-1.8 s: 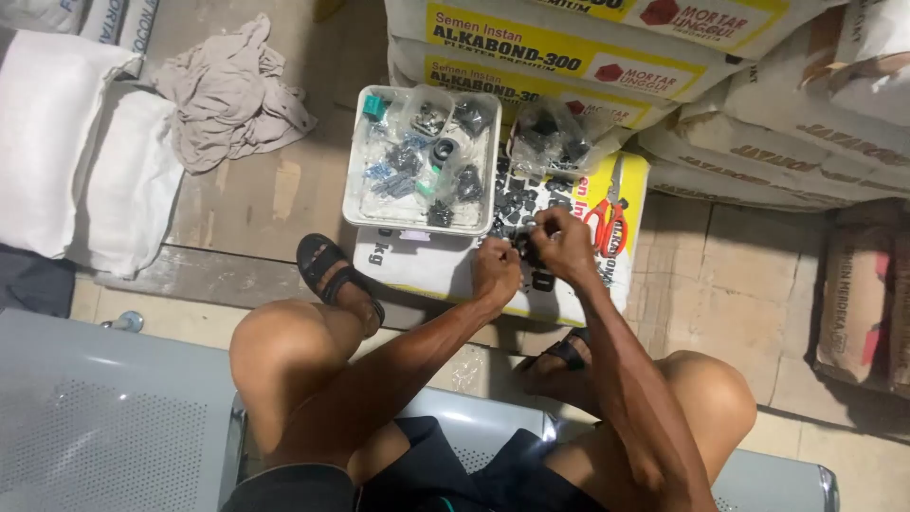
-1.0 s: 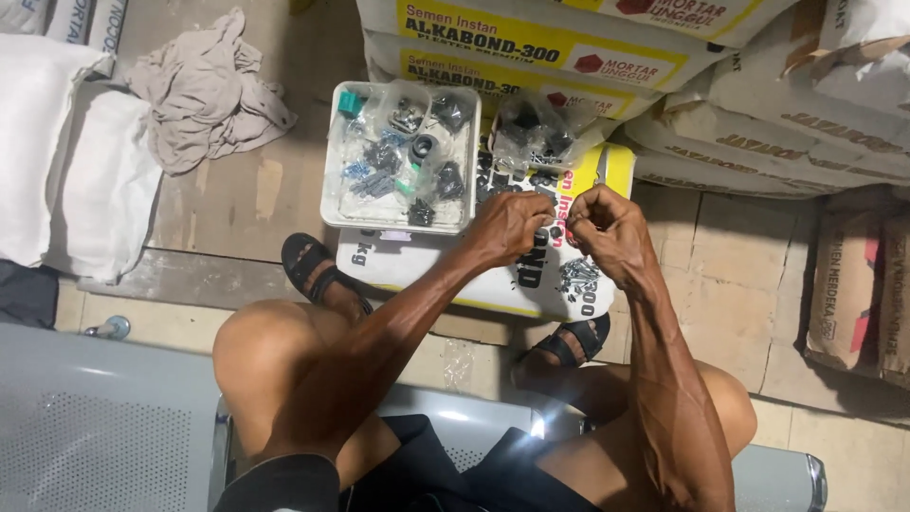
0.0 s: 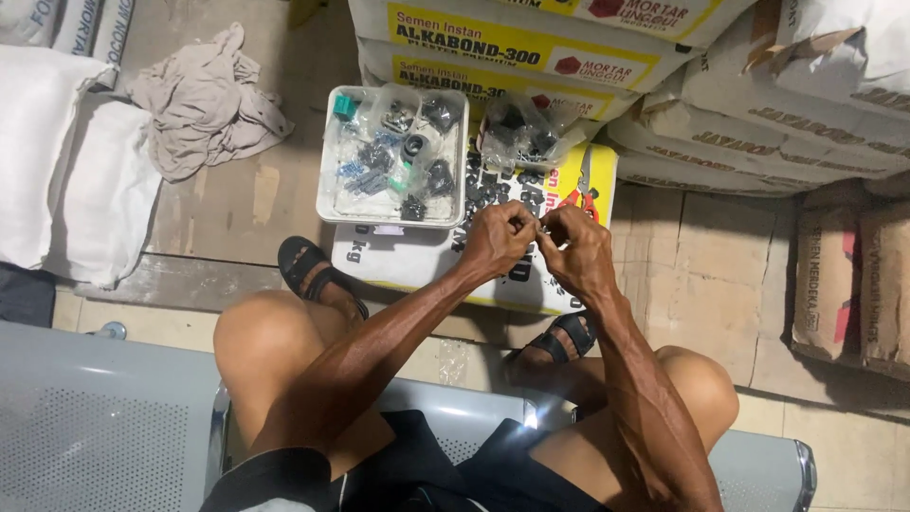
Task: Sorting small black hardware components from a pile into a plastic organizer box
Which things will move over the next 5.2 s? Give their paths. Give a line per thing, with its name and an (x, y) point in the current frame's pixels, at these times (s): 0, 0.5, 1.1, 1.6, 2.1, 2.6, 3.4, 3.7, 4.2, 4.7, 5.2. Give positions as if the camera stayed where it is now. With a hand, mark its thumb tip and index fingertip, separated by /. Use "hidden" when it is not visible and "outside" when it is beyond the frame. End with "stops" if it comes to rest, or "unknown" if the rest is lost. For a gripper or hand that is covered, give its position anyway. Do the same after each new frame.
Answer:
small screw with black washer: (540, 228) (577, 253) hidden hidden hidden hidden hidden hidden hidden hidden hidden
small screw with black washer: hidden hidden hidden (490, 213) (556, 223) (544, 215) (533, 214) hidden hidden hidden hidden
left hand: (533, 225)/(530, 230) (507, 238)/(503, 245) (485, 256)/(484, 270) (482, 249)/(483, 255) (533, 228)/(536, 228) (521, 213)/(531, 216) (524, 207)/(528, 210) (518, 212)/(515, 217) (498, 243)/(500, 236) (489, 263)/(487, 257) (498, 280)/(484, 240)
right hand: (540, 234)/(544, 230) (573, 261)/(575, 256) (507, 233)/(508, 221) (498, 212)/(493, 201) (563, 220)/(559, 209) (551, 214)/(549, 211) (533, 222)/(540, 216) (564, 253)/(577, 243) (550, 264)/(549, 250) (510, 240)/(518, 215) (511, 225)/(509, 185)

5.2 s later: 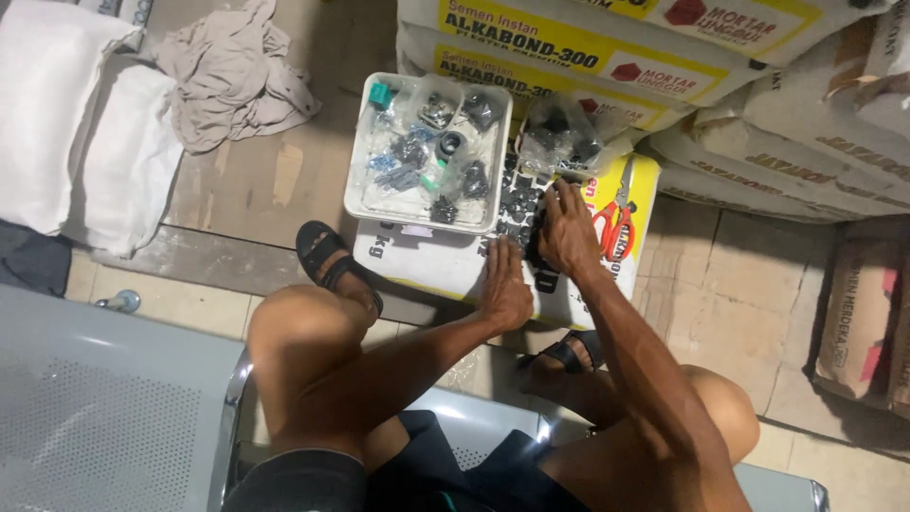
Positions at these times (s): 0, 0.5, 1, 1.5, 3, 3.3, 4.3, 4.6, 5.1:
pile of small black washers: (520, 208) (525, 214) (553, 238) (555, 242) (536, 224) (538, 221) (582, 252) stops
small screw with black washer: hidden hidden hidden hidden hidden hidden (571, 245) (572, 221) (567, 218)
left hand: (526, 291)/(515, 247) (523, 288)/(516, 240) (528, 252)/(533, 241) (533, 269)/(531, 254) (526, 281)/(521, 231) (525, 266)/(524, 238) (547, 242)/(552, 242) (559, 224)/(561, 216) (554, 209)/(552, 204)
right hand: (545, 233)/(547, 192) (528, 252)/(514, 214) (590, 243)/(581, 233) (600, 290)/(607, 290) (541, 233)/(542, 216) (545, 243)/(549, 240) (589, 241)/(581, 238) (589, 230)/(579, 228) (580, 228)/(572, 225)

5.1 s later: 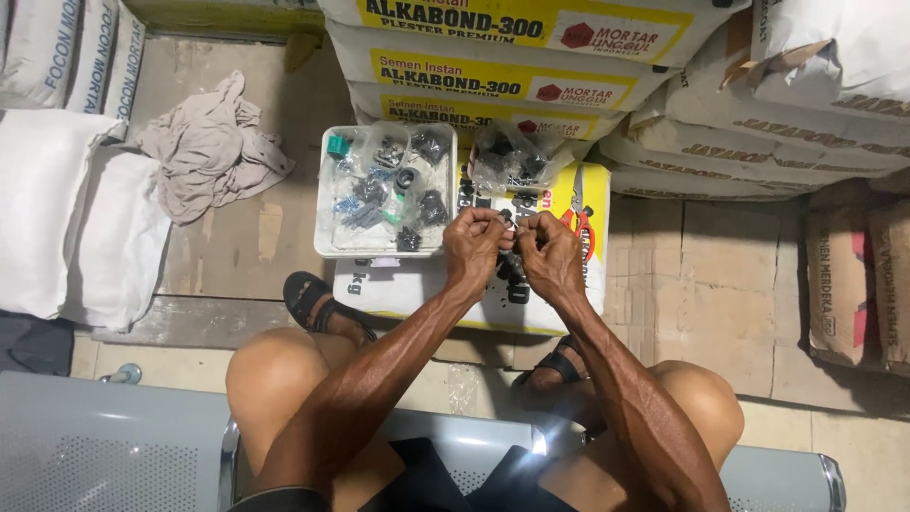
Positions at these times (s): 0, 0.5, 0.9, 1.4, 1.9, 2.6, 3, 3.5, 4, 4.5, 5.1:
small screw with black washer: (513, 226) (526, 227) (528, 207) (548, 205) hidden hidden hidden hidden hidden hidden hidden
small screw with black washer: hidden hidden hidden hidden hidden hidden hidden hidden (556, 248) (525, 223) (532, 221)
left hand: (500, 219)/(499, 216) (518, 229)/(524, 227) (515, 198)/(521, 193) (533, 202)/(545, 201) (524, 245)/(516, 251) (522, 244)/(510, 255) (504, 278)/(502, 271) (513, 278)/(521, 277) (519, 260)/(524, 257) (513, 206)/(514, 201) (515, 208)/(515, 205)
right hand: (526, 233)/(518, 231) (539, 230)/(531, 229) (537, 225)/(538, 194) (554, 205)/(548, 189) (509, 300)/(513, 295) (561, 245)/(559, 243) (561, 262)/(565, 280) (554, 284)/(553, 278) (563, 255)/(556, 250) (530, 238)/(530, 226) (546, 223)/(541, 216)

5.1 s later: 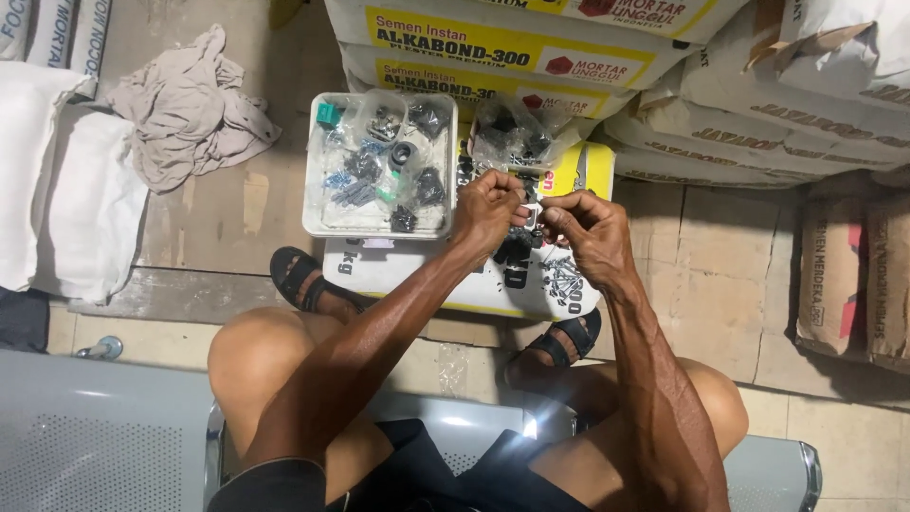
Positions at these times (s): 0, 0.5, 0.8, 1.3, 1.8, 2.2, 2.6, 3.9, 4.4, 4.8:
small screw with black washer: (535, 208) (539, 202) (550, 220) hidden hidden hidden hidden hidden hidden hidden
small screw with black washer: hidden hidden hidden hidden hidden (535, 252) (543, 214) (536, 206) (528, 229) hidden
left hand: (517, 192)/(517, 189) (529, 201)/(537, 199) (520, 235)/(518, 218) (479, 268)/(487, 256) (477, 259)/(479, 261) (495, 238)/(504, 238) (522, 193)/(524, 193) (524, 203)/(535, 203) (492, 263)/(494, 251) (485, 266)/(482, 269)
right hand: (551, 211)/(545, 202) (541, 205)/(542, 191) (550, 224)/(552, 220) (562, 241)/(558, 235) (541, 265)/(540, 263) (540, 266)/(533, 262) (551, 220)/(547, 206) (540, 210)/(542, 191) (526, 235)/(531, 229) (559, 279)/(554, 271)

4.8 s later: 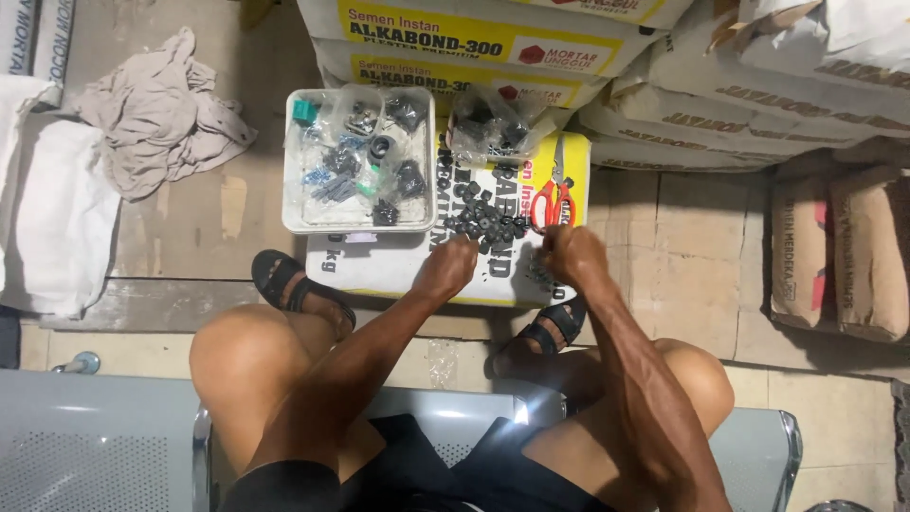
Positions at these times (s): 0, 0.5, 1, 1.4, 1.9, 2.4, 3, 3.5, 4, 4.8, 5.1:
small screw with black washer: hidden hidden (531, 236) (510, 221) (505, 225) (514, 208) (526, 219) hidden hidden hidden hidden
left hand: (471, 255)/(468, 258) (488, 229)/(488, 227) (486, 231)/(485, 226) (490, 219)/(485, 212) (488, 222)/(484, 216) (505, 210)/(511, 205) (481, 240)/(482, 239) (481, 247)/(485, 245) (489, 230)/(495, 232) (489, 229)/(494, 231) (491, 224)/(492, 221)
right hand: (544, 264)/(539, 256) (535, 260)/(532, 260) (535, 243)/(531, 242) (526, 223)/(517, 212) (516, 223)/(507, 217) (519, 212)/(517, 191) (537, 222)/(531, 217) (550, 262)/(544, 257) (537, 251)/(543, 247) (541, 228)/(543, 232) (520, 216)/(522, 217)

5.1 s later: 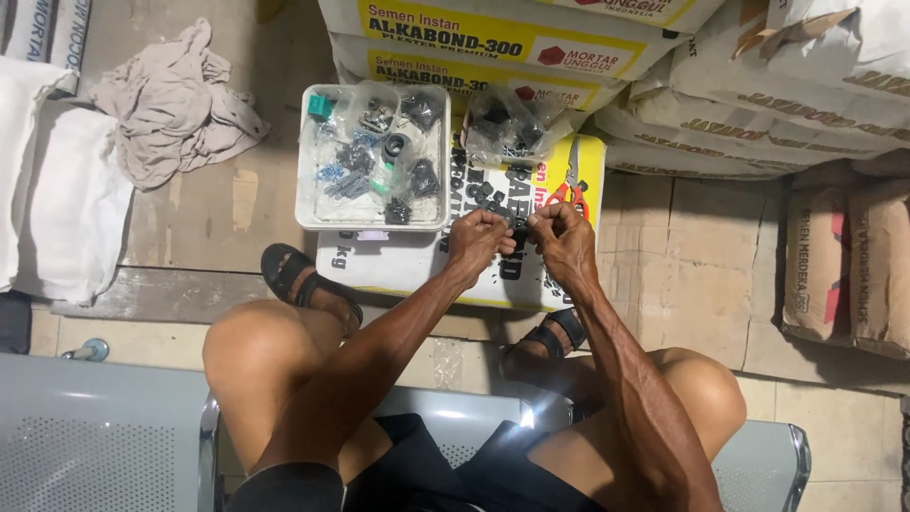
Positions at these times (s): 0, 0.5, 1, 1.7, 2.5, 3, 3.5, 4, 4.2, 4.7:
small screw with black washer: (533, 220) (514, 229) (530, 209) (550, 223) hidden hidden hidden hidden hidden hidden
small screw with black washer: hidden hidden hidden hidden hidden hidden (538, 220) (525, 204) (520, 206) (518, 209)
left hand: (502, 226)/(503, 223) (500, 221)/(500, 217) (525, 213)/(534, 207) (488, 249)/(492, 241) (497, 237)/(498, 241) (515, 237)/(519, 233) (512, 215)/(509, 200) (510, 195)/(506, 192) stops
right hand: (532, 218)/(534, 220) (523, 226)/(525, 226) (528, 219)/(532, 203) (555, 230)/(556, 220) (547, 254)/(545, 255) (547, 250)/(547, 246) (554, 204)/(554, 196) (533, 216)/(532, 204) (527, 215)/(525, 205) (525, 221)/(523, 212)

